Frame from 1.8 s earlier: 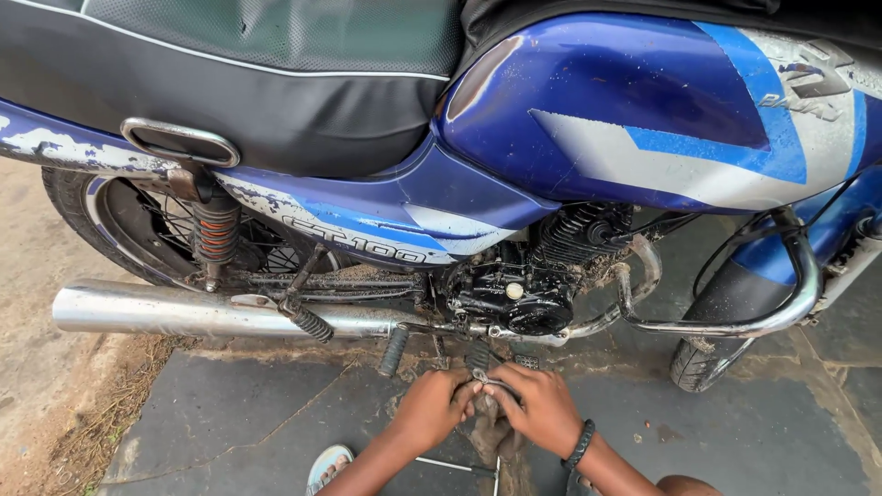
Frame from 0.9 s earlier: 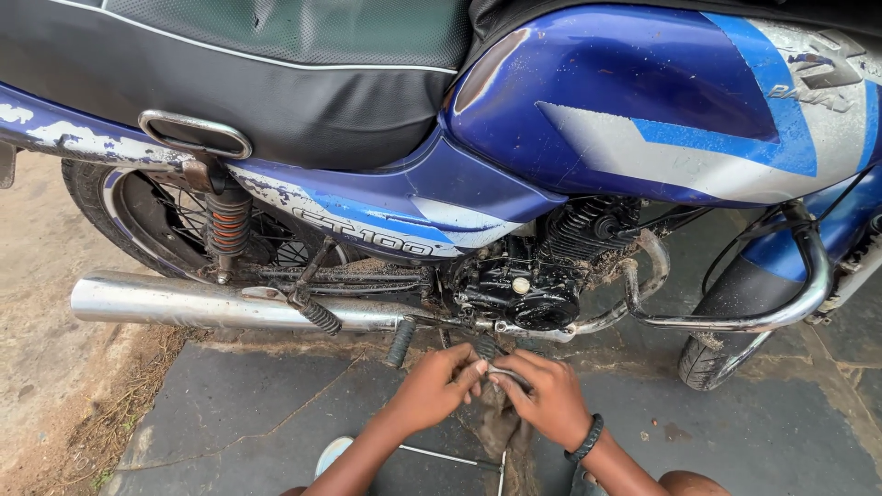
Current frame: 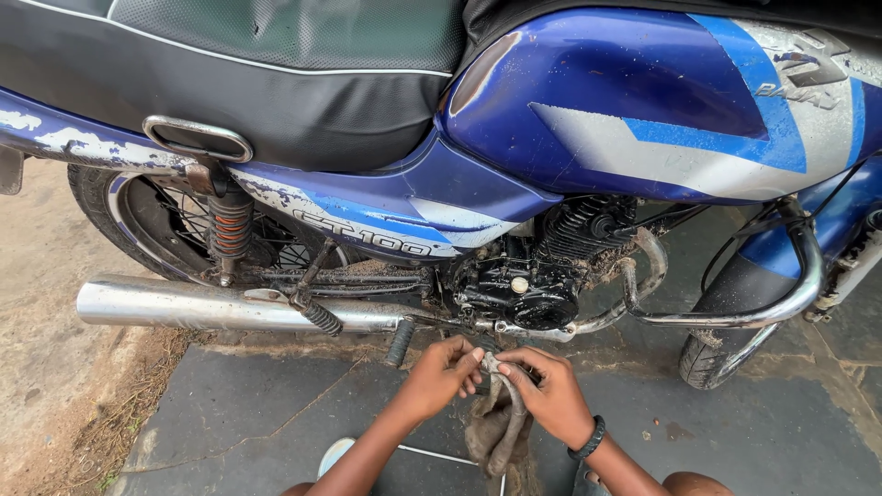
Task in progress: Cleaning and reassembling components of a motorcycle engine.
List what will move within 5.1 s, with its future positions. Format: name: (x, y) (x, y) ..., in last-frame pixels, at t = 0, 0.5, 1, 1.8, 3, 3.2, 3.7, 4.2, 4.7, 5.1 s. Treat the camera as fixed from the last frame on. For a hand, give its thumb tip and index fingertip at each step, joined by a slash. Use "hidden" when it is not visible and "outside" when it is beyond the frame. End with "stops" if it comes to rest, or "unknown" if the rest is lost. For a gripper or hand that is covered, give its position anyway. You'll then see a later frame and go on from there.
dirty grey-brown rag: (496, 420) (508, 414) (503, 422) (504, 422) (492, 416) (493, 410) (488, 414) (484, 412) (488, 414) (481, 406)
left hand: (481, 353)/(479, 368) (477, 352)/(482, 375) (487, 360)/(483, 371) (488, 358)/(487, 364) (482, 363)/(485, 379) (485, 360)/(483, 383) (488, 350)/(473, 381) (481, 356)/(465, 385) (477, 351)/(466, 384) (474, 349)/(464, 355)
right hand: (502, 369)/(497, 359) (502, 370)/(495, 357) (500, 374)/(493, 358) (503, 370)/(495, 356) (496, 373)/(488, 356) (494, 372)/(487, 355) (495, 365)/(491, 345) (486, 370)/(484, 355) stops

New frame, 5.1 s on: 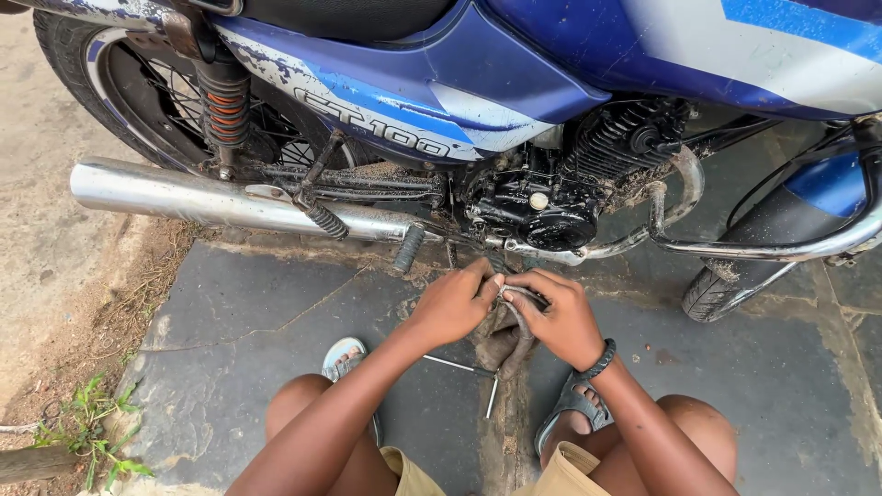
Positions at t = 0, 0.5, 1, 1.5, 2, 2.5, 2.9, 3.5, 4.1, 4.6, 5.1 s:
dirty grey-brown rag: (503, 335) (506, 340) (504, 345) (504, 349) (509, 330) (515, 354) (512, 341) (501, 364) (504, 346) (504, 360) (486, 343)
left hand: (501, 278)/(488, 283) (502, 279)/(490, 292) (506, 292)/(497, 283) (517, 304)/(501, 287) (500, 274)/(497, 295) (504, 289)/(498, 293) (503, 286)/(496, 294) (509, 327)/(503, 301) (511, 328)/(505, 301) (507, 311)/(492, 296) (501, 287)/(470, 294)
right hand: (508, 295)/(509, 279) (508, 297)/(508, 283) (514, 301)/(510, 299) (521, 289)/(510, 293) (513, 287)/(511, 278) (509, 303)/(510, 285) (512, 300)/(511, 287) (513, 292)/(502, 301) (512, 294)/(500, 297) (510, 291)/(506, 303) (497, 304)/(496, 295)

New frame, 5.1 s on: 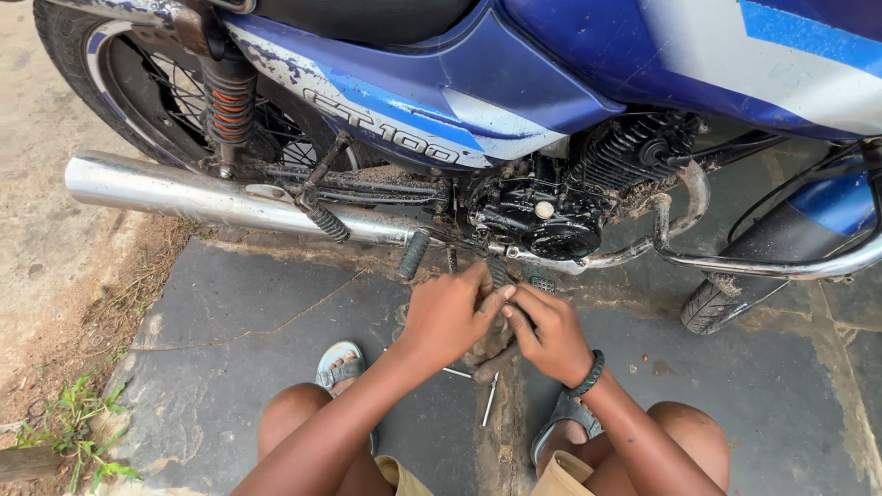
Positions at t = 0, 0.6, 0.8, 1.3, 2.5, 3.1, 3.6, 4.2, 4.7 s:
dirty grey-brown rag: (493, 347) (501, 356) (492, 356) (504, 363) (532, 356) (523, 348) (536, 343) (524, 353) (529, 344)
left hand: (510, 292)/(478, 297) (496, 301)/(485, 295) (497, 306)/(491, 293) (507, 301)/(490, 292) (521, 294)/(496, 301) (528, 304)/(528, 286) (522, 294)/(504, 307) (514, 309)/(503, 303) (506, 292)/(498, 309)
right hand: (505, 308)/(504, 299) (502, 307)/(501, 302) (511, 302)/(494, 311) (513, 298)/(503, 304) (525, 298)/(526, 294) (543, 299)/(538, 307) (531, 303)/(535, 289) (522, 309)/(525, 292) (518, 309)/(524, 295)

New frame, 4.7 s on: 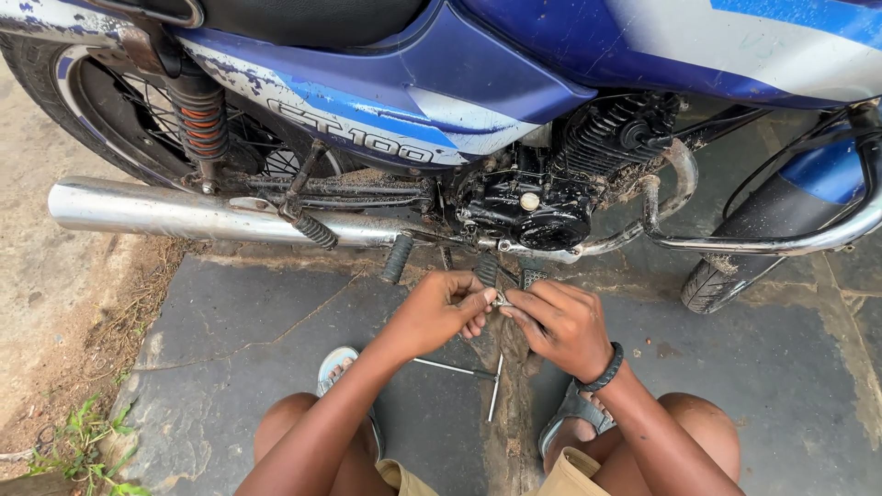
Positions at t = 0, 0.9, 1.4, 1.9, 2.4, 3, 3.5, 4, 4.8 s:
small metal engine part: (499, 299) (508, 297) (502, 302) (507, 304) (502, 306) (514, 309) stops
left hand: (493, 294)/(487, 311) (502, 303)/(495, 306) (496, 304)/(492, 316) (493, 319)/(490, 300) (497, 301)/(481, 309) (514, 300)/(500, 320) (513, 303)/(496, 323) stops
right hand: (505, 310)/(509, 295) (514, 308)/(517, 294) (511, 311)/(513, 296) (513, 315)/(515, 297) (509, 317)/(511, 300) (522, 318)/(526, 303) stops

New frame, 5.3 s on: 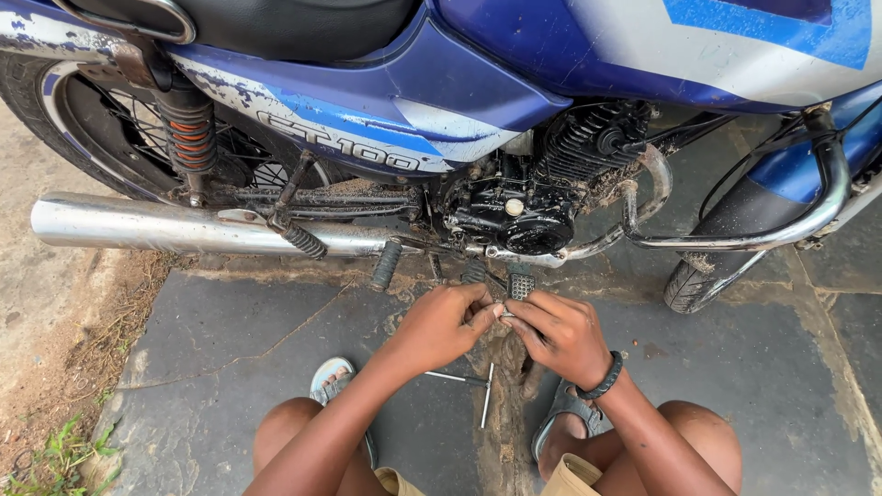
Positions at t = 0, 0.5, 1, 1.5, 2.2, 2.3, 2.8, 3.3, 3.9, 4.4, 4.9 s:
dirty grey-brown rag: (513, 354) (510, 353) (507, 374) (494, 379) (510, 369) (509, 368) (505, 367) (515, 358) (507, 369) stops
left hand: (500, 311)/(486, 314) (500, 312)/(489, 311) (494, 332)/(493, 314) (488, 337)/(496, 315) (506, 322)/(495, 303) (506, 325)/(496, 305) (500, 311)/(487, 310) (502, 304)/(479, 321) (499, 309)/(487, 302) (497, 311)/(489, 295) (501, 313)/(498, 296)
right hand: (508, 321)/(509, 305) (511, 318)/(510, 301) (508, 331)/(508, 330) (513, 321)/(504, 342) (511, 317)/(511, 320) (511, 318)/(512, 318) (503, 325)/(505, 311) stops

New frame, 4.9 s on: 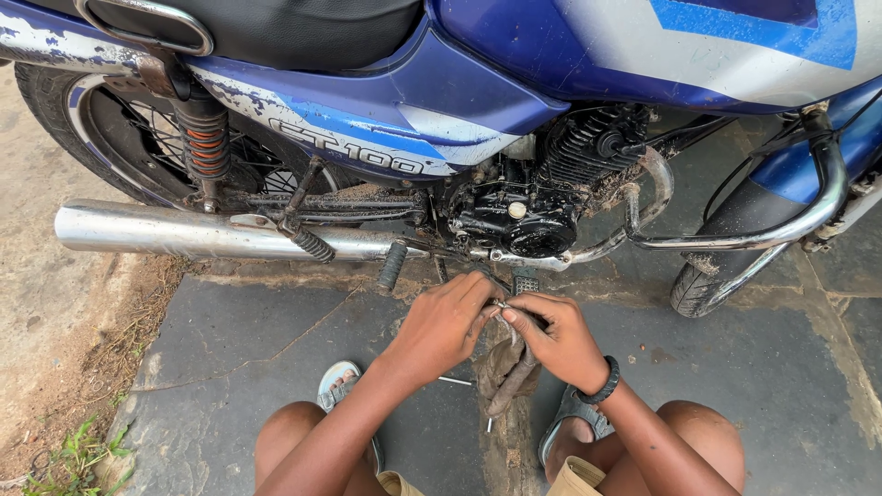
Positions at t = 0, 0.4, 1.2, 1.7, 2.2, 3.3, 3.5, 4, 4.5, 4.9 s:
left hand: (496, 312)/(493, 295) (489, 316)/(495, 298) (500, 319)/(479, 315) (494, 322)/(489, 304) (487, 327)/(500, 313) (496, 303)/(477, 298) (494, 302)/(470, 300) (488, 293)/(462, 308) (488, 295)/(462, 310) (493, 303)/(467, 305)
right hand: (505, 314)/(502, 308) (506, 315)/(502, 313) (505, 324)/(507, 312) (505, 319)/(501, 320) (514, 315)/(503, 331) (499, 323)/(500, 312) (498, 325)/(501, 314) (495, 329)/(502, 317) (499, 325)/(501, 315) (503, 321)/(499, 320)

